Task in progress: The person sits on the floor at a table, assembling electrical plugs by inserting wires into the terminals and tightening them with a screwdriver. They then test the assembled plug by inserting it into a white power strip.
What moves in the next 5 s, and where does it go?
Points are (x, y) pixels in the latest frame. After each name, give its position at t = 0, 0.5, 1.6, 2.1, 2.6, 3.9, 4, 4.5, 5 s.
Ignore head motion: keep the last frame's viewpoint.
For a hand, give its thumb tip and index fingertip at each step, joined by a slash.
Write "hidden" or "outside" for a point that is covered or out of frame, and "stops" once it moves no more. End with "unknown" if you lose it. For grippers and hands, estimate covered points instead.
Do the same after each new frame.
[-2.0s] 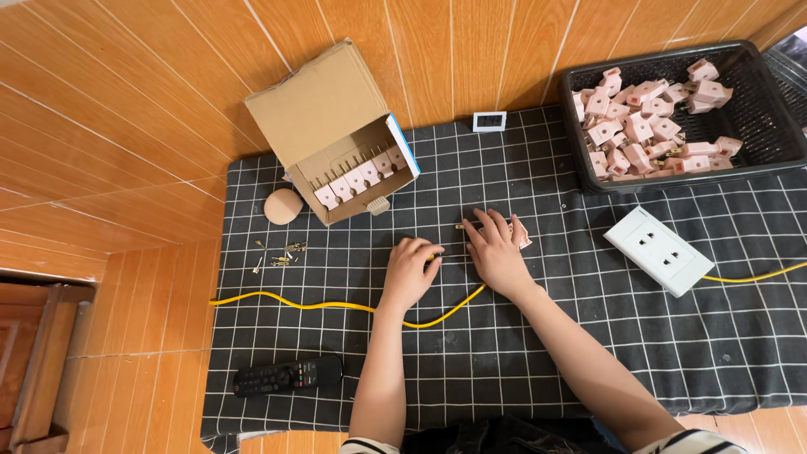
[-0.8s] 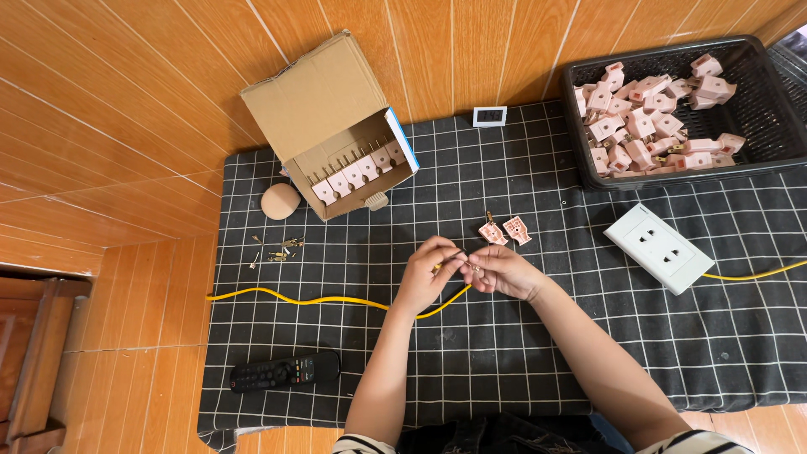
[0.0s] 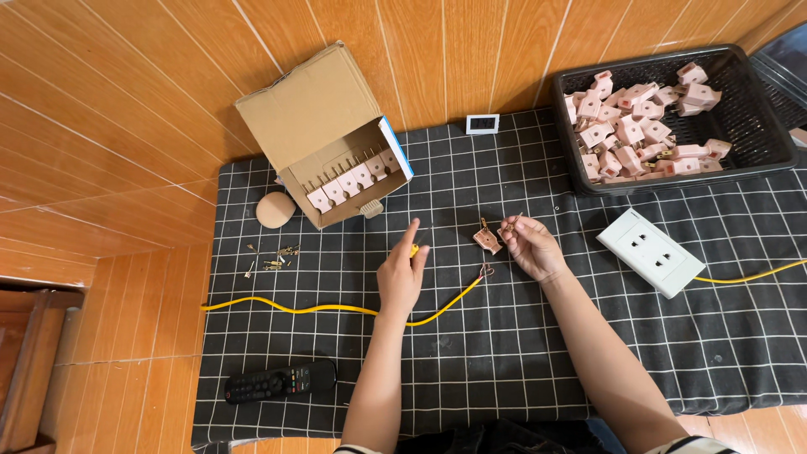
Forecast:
yellow-handled screwdriver: (415, 250) (445, 256) (439, 255) (439, 254) (439, 254) (413, 247) stops
brass plug pin: (503, 231) (498, 237) (492, 239) (488, 239) (489, 240) (487, 236) (488, 237) (489, 236) (490, 243)
left hand: (425, 245)/(418, 220) (447, 261)/(452, 249) (438, 259)/(449, 252) (436, 255)/(438, 235) (433, 254)/(438, 247) (412, 252)/(411, 243) (448, 259)/(443, 254) (463, 265)/(457, 264) (468, 249)/(478, 256)
right hand: (516, 222)/(508, 215) (507, 227)/(499, 222) (499, 233)/(494, 228) (491, 235)/(489, 231) (491, 235)/(488, 231) (489, 233)/(486, 228) (491, 232)/(487, 228) (501, 228)/(495, 223) (496, 238)/(494, 234)

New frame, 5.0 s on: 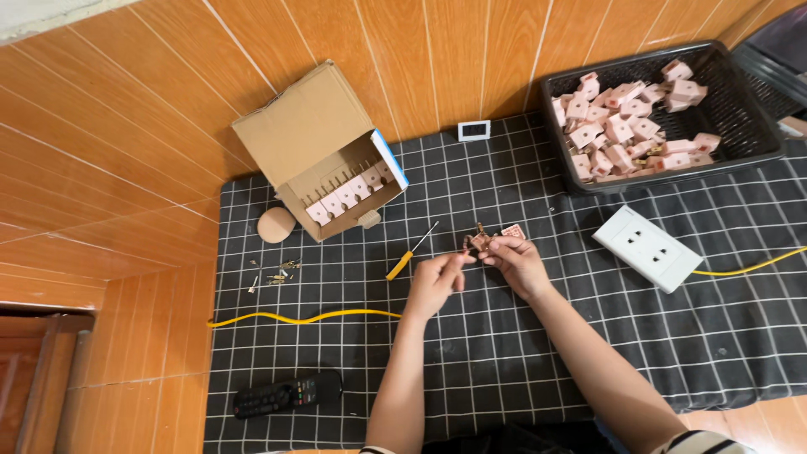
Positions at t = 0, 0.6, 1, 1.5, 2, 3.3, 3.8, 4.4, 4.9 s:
brass plug pin: (485, 248) (482, 248) (476, 256) (473, 257) (477, 253) (475, 256) (472, 257) (485, 249) (492, 244)
left hand: (463, 256)/(473, 262) (472, 261)/(475, 257) (472, 260)/(466, 257) (472, 262)/(467, 258) (471, 259)/(469, 255) (472, 256)/(471, 253) (467, 257)/(467, 258) (446, 259)/(445, 247) (404, 246)/(412, 237)
right hand: (492, 243)/(489, 239) (489, 243)/(485, 240) (479, 250)/(477, 251) (476, 254)/(473, 252) (484, 245)/(482, 242) (475, 256)/(475, 253) (472, 259)/(473, 257) (492, 240)/(489, 240) (501, 235)/(501, 233)

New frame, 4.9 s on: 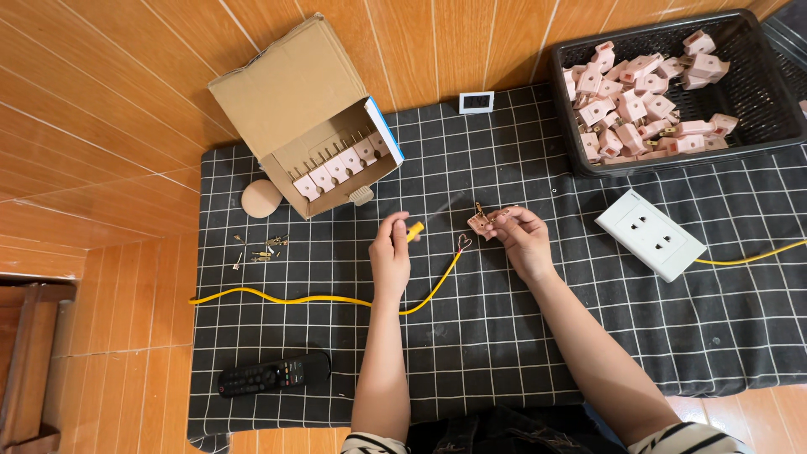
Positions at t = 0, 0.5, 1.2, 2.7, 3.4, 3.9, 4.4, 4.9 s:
yellow-handled screwdriver: (416, 230) (434, 238) (430, 237) (425, 243) (420, 231) (434, 234) stops
brass plug pin: (490, 224) (490, 225) (489, 226) (483, 234) (485, 231) (494, 225) (484, 231) (477, 237)
left hand: (398, 225)/(407, 215) (439, 242)/(438, 233) (427, 239)/(431, 233) (416, 237)/(425, 235) (414, 228)/(417, 226) (457, 260)/(449, 255) (463, 241)/(464, 236) (465, 244)/(466, 244)
right hand: (500, 215)/(500, 214) (501, 216)/(501, 214) (494, 219)/(495, 215) (485, 230)/(486, 223) (485, 225)/(485, 219) (497, 215)/(498, 215) (488, 224)/(488, 224) (479, 231)/(480, 229)

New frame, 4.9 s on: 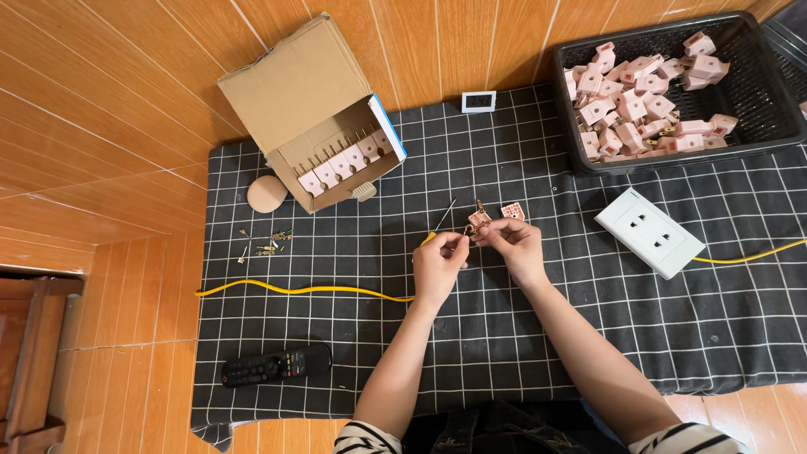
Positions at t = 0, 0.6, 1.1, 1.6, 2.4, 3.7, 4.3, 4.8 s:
yellow-handled screwdriver: (434, 232) (434, 232) (434, 232) (434, 232) (427, 237) (419, 244) stops
left hand: (466, 240)/(466, 241) (465, 237)/(466, 234) (462, 242)/(464, 241) (461, 238)/(463, 238) (433, 240)/(428, 235) (422, 242)/(418, 237) (419, 246)/(423, 239) (420, 247)/(427, 233)
right hand: (479, 228)/(480, 225) (473, 234)/(477, 227) (468, 248)/(469, 245) (470, 232)/(470, 228) (486, 222)/(484, 220) (480, 231)/(481, 227) stops

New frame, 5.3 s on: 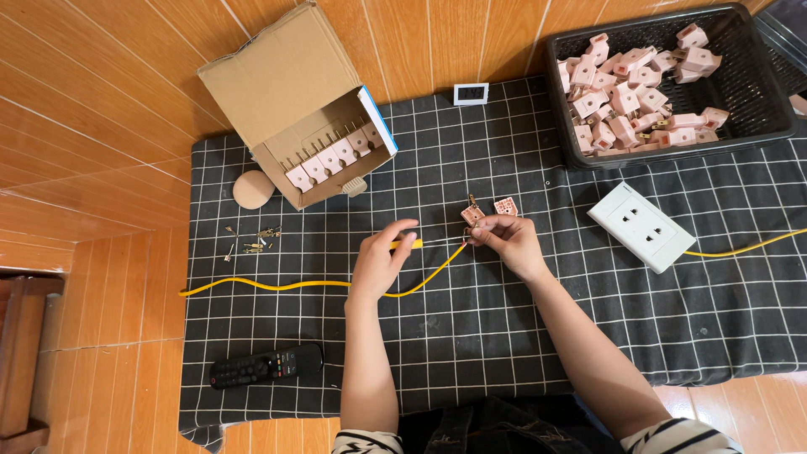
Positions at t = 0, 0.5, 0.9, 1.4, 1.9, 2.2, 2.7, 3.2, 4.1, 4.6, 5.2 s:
yellow-handled screwdriver: (416, 243) (419, 248) (414, 239) (411, 245) (411, 245) (411, 245) (411, 245) (412, 242) (436, 235) stops
brass plug pin: (469, 235) (470, 235) (473, 231) (460, 204) (487, 247) (483, 253) stops
brass plug pin: (472, 199) (472, 199) (472, 199) (475, 200) (489, 192) (485, 222) (473, 229) (506, 204) (494, 217) stops
left hand: (413, 234)/(418, 221) (419, 239)/(425, 225) (422, 227)/(420, 218) (452, 235)/(451, 232) (475, 267)/(465, 264) (473, 250)/(468, 233) (467, 237)/(467, 227) (405, 254)/(415, 229) (436, 239)/(438, 231) (434, 242)/(438, 234) (423, 234)/(429, 234)
right hand: (471, 231)/(472, 226) (471, 232)/(474, 228) (474, 232)/(476, 225) (470, 201)/(478, 200) (490, 190)/(488, 184) (486, 211)/(487, 210) (473, 232)/(469, 218) (515, 199)/(511, 191) (500, 211)/(496, 207) (497, 216)/(493, 212) (492, 219)/(489, 213)

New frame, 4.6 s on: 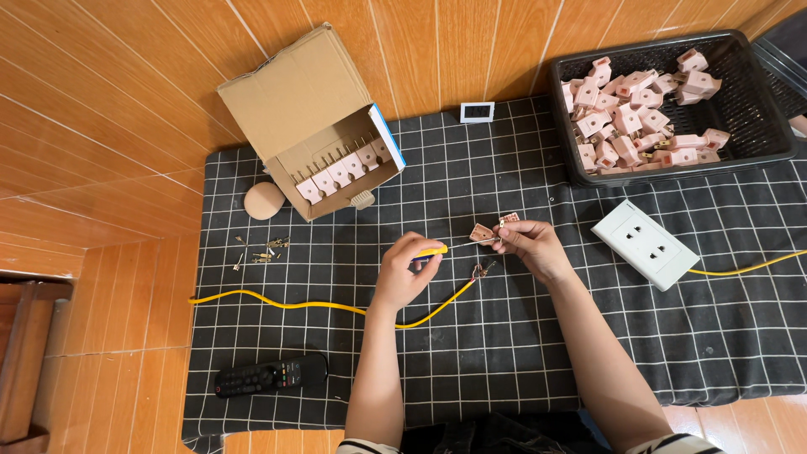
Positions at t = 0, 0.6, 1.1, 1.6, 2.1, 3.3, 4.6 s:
yellow-handled screwdriver: (440, 250) (438, 252) (439, 247) (438, 249) (437, 253) (413, 242) (413, 242)
brass plug pin: (488, 266) (488, 266) (488, 266) (488, 266) (488, 266) (474, 253) (481, 257)
brass plug pin: (497, 233) (494, 235) (493, 235) (492, 233) (491, 235) (483, 244) (478, 249)
left hand: (439, 255)/(444, 247) (429, 246)/(435, 247) (433, 252)/(440, 234) (433, 248)/(436, 231) (430, 245)/(434, 234) (468, 267)/(462, 268) (461, 256)/(467, 254)
right hand: (502, 231)/(498, 226) (497, 233)/(495, 228) (495, 230)/(493, 226) (493, 230)/(491, 226) (492, 233)/(490, 229) (490, 231)/(487, 231) (480, 250)/(480, 239)

